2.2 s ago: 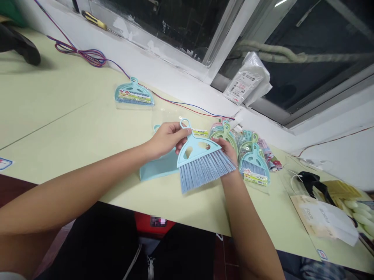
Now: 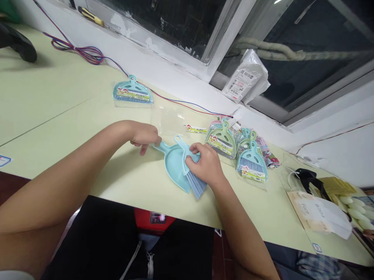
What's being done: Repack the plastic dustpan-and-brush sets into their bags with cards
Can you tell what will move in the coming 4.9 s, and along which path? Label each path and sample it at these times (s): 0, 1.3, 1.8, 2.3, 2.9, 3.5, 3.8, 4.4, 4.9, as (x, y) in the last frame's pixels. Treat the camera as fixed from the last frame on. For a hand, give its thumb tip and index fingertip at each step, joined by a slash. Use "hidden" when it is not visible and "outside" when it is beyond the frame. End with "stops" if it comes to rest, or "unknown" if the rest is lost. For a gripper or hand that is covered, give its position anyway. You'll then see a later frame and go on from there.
light blue plastic dustpan: (177, 165) (186, 165) (188, 165) (189, 166) (189, 165) (190, 163) (190, 163) (189, 163) (186, 163)
left hand: (161, 147)/(151, 150) (168, 150)/(171, 157) (175, 154)/(174, 160) (175, 154)/(174, 160) (177, 153)/(170, 159) (176, 147)/(176, 158) (174, 152)/(177, 160) (175, 154)/(172, 160) (171, 153)/(168, 159)
right hand: (191, 157)/(190, 152) (185, 161)/(180, 154) (183, 161)/(178, 155) (183, 161)/(178, 155) (184, 158)/(177, 154) (183, 159)/(176, 154) (182, 159)/(175, 154) (183, 159)/(177, 154) (200, 145)/(197, 143)

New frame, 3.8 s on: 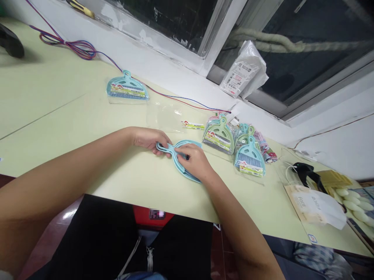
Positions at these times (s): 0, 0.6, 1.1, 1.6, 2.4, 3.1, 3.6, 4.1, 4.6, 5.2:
yellow-green printed label card: (193, 126) (193, 126) (193, 126) (190, 124) (196, 118) (158, 261) (175, 198) (189, 151) (189, 140) (179, 139)
left hand: (170, 148)/(173, 156) (172, 150)/(169, 157) (167, 150)/(165, 156) (165, 149)/(166, 152) (164, 147)/(167, 151) (164, 148)/(167, 152) (164, 147)/(167, 152) (164, 147)/(169, 151) stops
right hand: (179, 155)/(172, 151) (180, 155)/(174, 151) (197, 141)/(194, 139) (192, 128)/(192, 123) (194, 109)/(195, 109) (167, 262)/(163, 265) unknown

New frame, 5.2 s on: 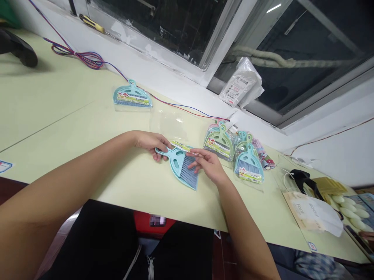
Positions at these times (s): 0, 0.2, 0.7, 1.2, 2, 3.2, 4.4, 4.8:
light blue plastic dustpan: (183, 165) (184, 164) (184, 165) (184, 164) (184, 164) (183, 164) (183, 154) (184, 155)
small light blue hand brush: (182, 164) (182, 164) (183, 164) (181, 164) (182, 164) (180, 162) (182, 154) (183, 154)
yellow-green printed label card: (183, 146) (185, 145) (187, 148) (187, 155) (187, 158) (188, 159) (188, 152) (187, 152)
left hand: (169, 153)/(174, 155) (169, 154)/(173, 156) (169, 154)/(173, 156) (170, 154)/(173, 156) (169, 154)/(172, 157) (170, 153)/(164, 157) (159, 150)/(168, 151) (174, 147)/(179, 143)
right hand: (194, 157)/(189, 152) (195, 153)/(192, 150) (194, 156)/(188, 155) (186, 168)/(181, 167) (190, 171)/(182, 168) (189, 174)/(180, 173) (192, 168)/(183, 167) (193, 168)/(184, 167)

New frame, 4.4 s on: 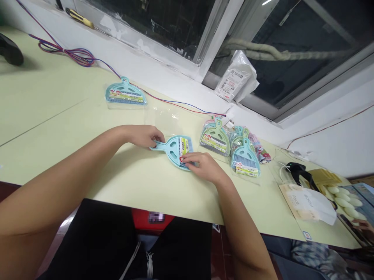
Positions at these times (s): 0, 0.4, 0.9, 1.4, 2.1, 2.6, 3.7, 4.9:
light blue plastic dustpan: (178, 151) (179, 151) (181, 152) (181, 152) (181, 152) (181, 152) (185, 149) (206, 139)
small light blue hand brush: (176, 150) (177, 150) (178, 153) (178, 153) (178, 153) (178, 153) (183, 148) (204, 139)
yellow-green printed label card: (183, 149) (183, 149) (183, 149) (183, 151) (183, 153) (183, 153) (187, 149) (209, 139)
left hand: (154, 147)/(163, 148) (169, 143)/(174, 139) (174, 154)/(183, 154) (175, 154)/(184, 154) (175, 155)/(184, 152) (165, 129)/(163, 127) (169, 151)/(169, 147) (163, 136)/(163, 128)
right hand: (188, 164)/(179, 163) (188, 164)/(179, 164) (188, 164)/(179, 164) (187, 163)/(182, 164) (194, 153)/(192, 154) (198, 150)/(197, 152) (200, 147)/(196, 151) (220, 143)/(219, 142)

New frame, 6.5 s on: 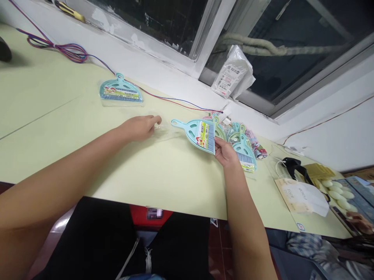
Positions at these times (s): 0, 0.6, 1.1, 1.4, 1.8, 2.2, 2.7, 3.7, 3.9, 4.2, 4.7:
light blue plastic dustpan: (200, 135) (190, 137) (191, 138) (191, 139) (188, 137) (188, 136) (185, 138) (180, 139) stops
small light blue hand brush: (198, 134) (187, 136) (188, 137) (189, 138) (185, 137) (185, 136) (182, 137) (179, 139) (179, 139) (178, 139) (176, 137)
yellow-green printed label card: (203, 135) (193, 136) (193, 139) (193, 139) (189, 137) (188, 137) (183, 139) stops
clear plastic bag: (158, 128) (149, 124) (146, 119) (146, 120) (147, 120) (149, 122) (154, 124) (163, 130) (163, 130) (163, 132) (166, 135)
left hand: (154, 129)/(160, 126) (162, 136)/(162, 131) (157, 130)/(161, 124) (156, 129)/(160, 122) (162, 133)/(166, 126) (162, 132)/(165, 124) (170, 138)/(176, 131) (176, 142)/(181, 134) (174, 141)/(180, 133) (176, 141)/(181, 133) (152, 119)/(153, 114)
right hand: (213, 139)/(212, 137) (203, 140)/(202, 139) (204, 140)/(203, 140) (204, 140)/(203, 140) (201, 138)/(200, 139) (201, 137)/(199, 138) (196, 138)/(195, 140) (190, 139)/(191, 141) stops

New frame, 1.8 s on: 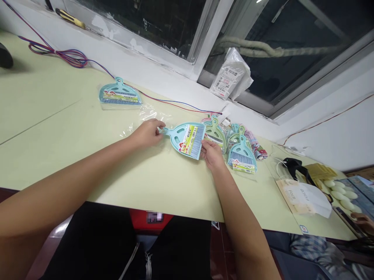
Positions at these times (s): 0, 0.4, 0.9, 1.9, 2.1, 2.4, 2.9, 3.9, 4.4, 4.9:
light blue plastic dustpan: (188, 139) (188, 138) (184, 140) (180, 141) stops
small light blue hand brush: (185, 138) (185, 138) (182, 139) (179, 141) stops
yellow-green printed label card: (188, 139) (188, 139) (183, 141) stops
clear plastic bag: (146, 123) (149, 125) (153, 126) (162, 132) (162, 132) (163, 134) (165, 137) (169, 138) stops
left hand: (161, 136)/(166, 129) (162, 134)/(164, 127) (170, 140)/(175, 133) (175, 144)/(181, 136) (174, 143)/(179, 135) (175, 143)/(181, 135) (151, 121)/(152, 117) (156, 131)/(154, 126) stops
right hand: (200, 140)/(199, 141) (200, 139)/(199, 140) (196, 140)/(195, 141) (190, 141)/(190, 143) (191, 142)/(191, 143) (189, 141)/(189, 143) (191, 142)/(192, 143) (189, 145)/(191, 143) (182, 151)/(189, 140) (182, 149)/(191, 139)

